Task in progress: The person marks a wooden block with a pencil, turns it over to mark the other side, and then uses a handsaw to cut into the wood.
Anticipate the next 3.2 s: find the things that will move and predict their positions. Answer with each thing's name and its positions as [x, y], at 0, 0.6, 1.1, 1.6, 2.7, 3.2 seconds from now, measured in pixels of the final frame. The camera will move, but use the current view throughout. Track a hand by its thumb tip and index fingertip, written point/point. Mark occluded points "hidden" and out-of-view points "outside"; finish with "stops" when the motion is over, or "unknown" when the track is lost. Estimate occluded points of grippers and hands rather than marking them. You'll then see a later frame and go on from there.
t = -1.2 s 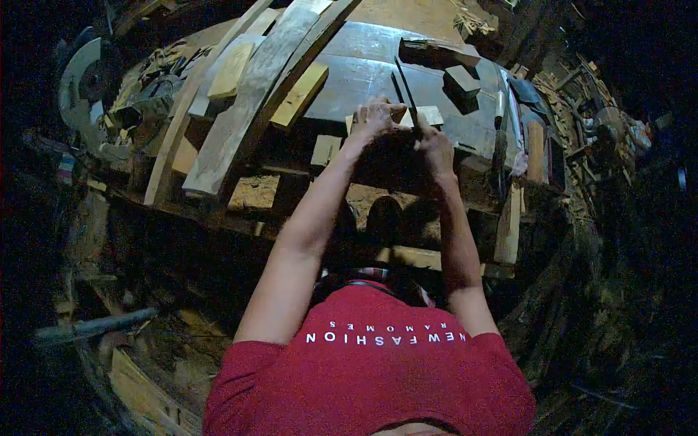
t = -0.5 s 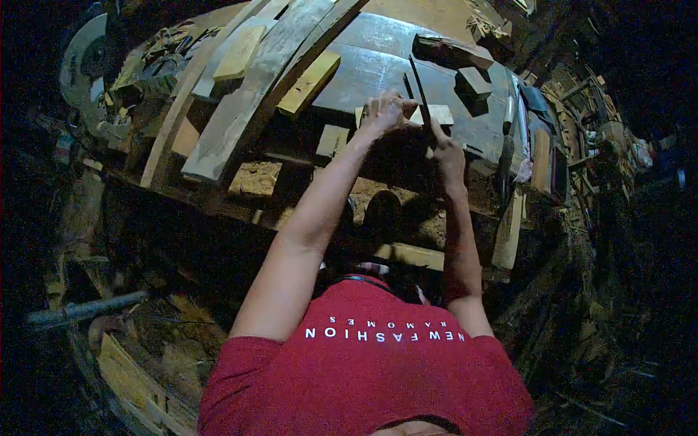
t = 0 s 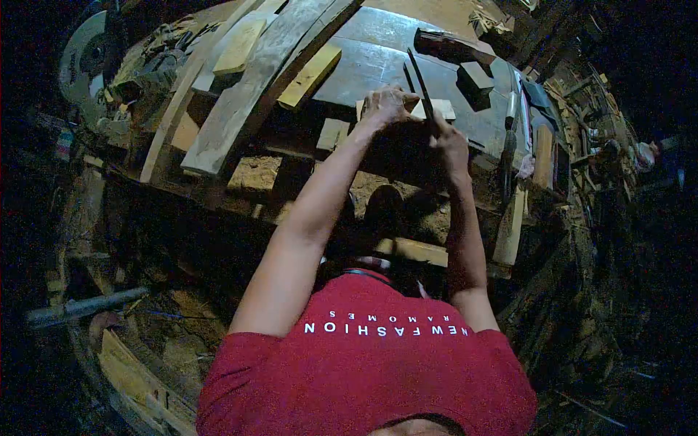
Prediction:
right hand: [434, 137]/[437, 105] [438, 154]/[439, 124] [433, 148]/[437, 119] [435, 139]/[437, 110] [431, 133]/[434, 106] [430, 122]/[429, 97]

